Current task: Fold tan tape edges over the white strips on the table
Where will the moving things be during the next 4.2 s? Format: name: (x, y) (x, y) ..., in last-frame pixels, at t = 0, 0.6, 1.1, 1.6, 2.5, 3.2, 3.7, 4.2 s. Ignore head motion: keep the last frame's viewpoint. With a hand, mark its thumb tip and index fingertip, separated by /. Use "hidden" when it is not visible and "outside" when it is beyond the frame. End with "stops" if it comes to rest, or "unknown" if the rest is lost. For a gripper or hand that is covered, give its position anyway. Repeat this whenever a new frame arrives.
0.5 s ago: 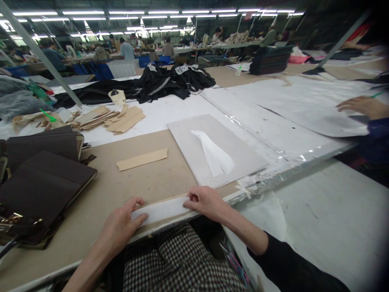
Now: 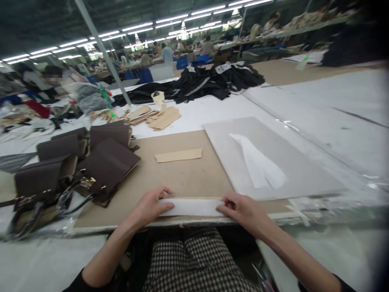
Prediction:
left hand: (171, 204)/(171, 195) (163, 206)/(162, 194) (163, 206)/(162, 194) (164, 208)/(170, 202) (164, 219)/(177, 210) (165, 217)/(176, 212) (212, 216)/(221, 214) (214, 222)/(223, 211)
right hand: (219, 206)/(225, 211) (217, 205)/(225, 210) (217, 205)/(226, 210) (221, 206)/(212, 206) (174, 237)/(175, 207) (233, 226)/(228, 208) (236, 221)/(227, 207) (239, 220)/(227, 210)

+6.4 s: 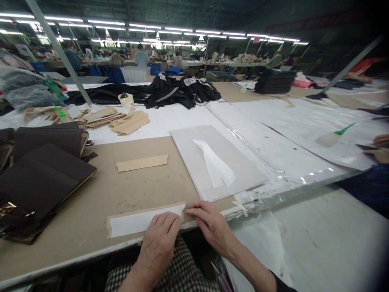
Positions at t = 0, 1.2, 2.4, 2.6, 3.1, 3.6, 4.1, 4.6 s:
left hand: (176, 228)/(184, 221) (174, 219)/(181, 211) stops
right hand: (200, 216)/(186, 215) (193, 208)/(184, 206) (195, 212)/(185, 211) (195, 212)/(184, 210) (193, 211)/(182, 209) (192, 212)/(182, 207) (192, 220)/(181, 207) (190, 208)/(184, 211)

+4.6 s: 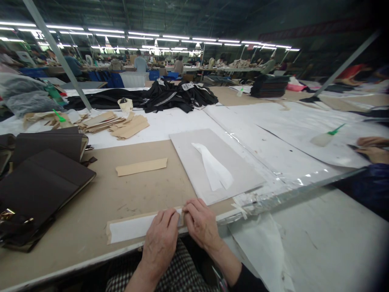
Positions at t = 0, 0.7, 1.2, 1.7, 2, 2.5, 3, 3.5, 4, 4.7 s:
right hand: (189, 211)/(184, 214) (186, 208)/(182, 205) (185, 207)/(185, 210) (187, 208)/(187, 215) (187, 207)/(186, 213) (187, 207)/(188, 215) (186, 208)/(185, 211) stops

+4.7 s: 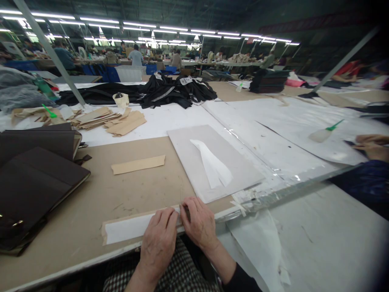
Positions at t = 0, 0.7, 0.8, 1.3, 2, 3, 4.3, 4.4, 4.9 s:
right hand: (184, 206)/(182, 207) (184, 206)/(182, 207) (184, 206)/(182, 207) (184, 206)/(182, 207) (184, 206)/(183, 208) (185, 206)/(184, 214) stops

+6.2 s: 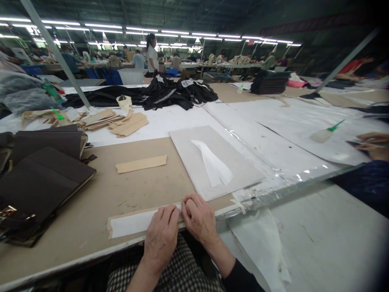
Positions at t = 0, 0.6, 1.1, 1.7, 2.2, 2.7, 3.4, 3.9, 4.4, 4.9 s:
left hand: (174, 219)/(181, 210) (169, 216)/(175, 212) (103, 217)/(109, 216) (105, 210)/(112, 207) (106, 229)/(113, 205) (108, 232)/(104, 235) (101, 243)/(112, 230) (100, 246)/(116, 229) (102, 243)/(113, 233) (97, 247)/(111, 240)
right hand: (186, 203)/(186, 211) (187, 203)/(185, 204) (192, 197)/(189, 196) (134, 236)/(119, 235) (136, 231)/(122, 232) (128, 238)/(112, 238) (125, 237)/(110, 238) (128, 238)/(110, 237) (129, 236)/(115, 235) (127, 237)/(113, 234)

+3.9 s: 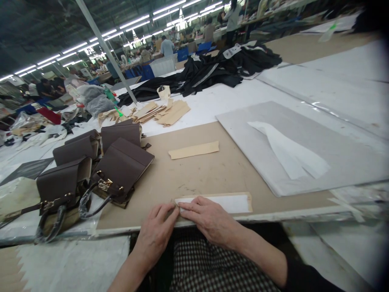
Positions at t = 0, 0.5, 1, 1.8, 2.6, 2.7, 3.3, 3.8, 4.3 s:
left hand: (172, 221)/(182, 209) (173, 219)/(181, 212) (170, 221)/(180, 218) (171, 214)/(181, 206) (174, 203)/(177, 199) (175, 205)/(178, 200) (174, 206)/(177, 204) (174, 207)/(179, 203) (175, 206)/(180, 201)
right hand: (196, 219)/(180, 215) (196, 218)/(184, 215) (194, 219)/(181, 213) (192, 216)/(178, 204) stops

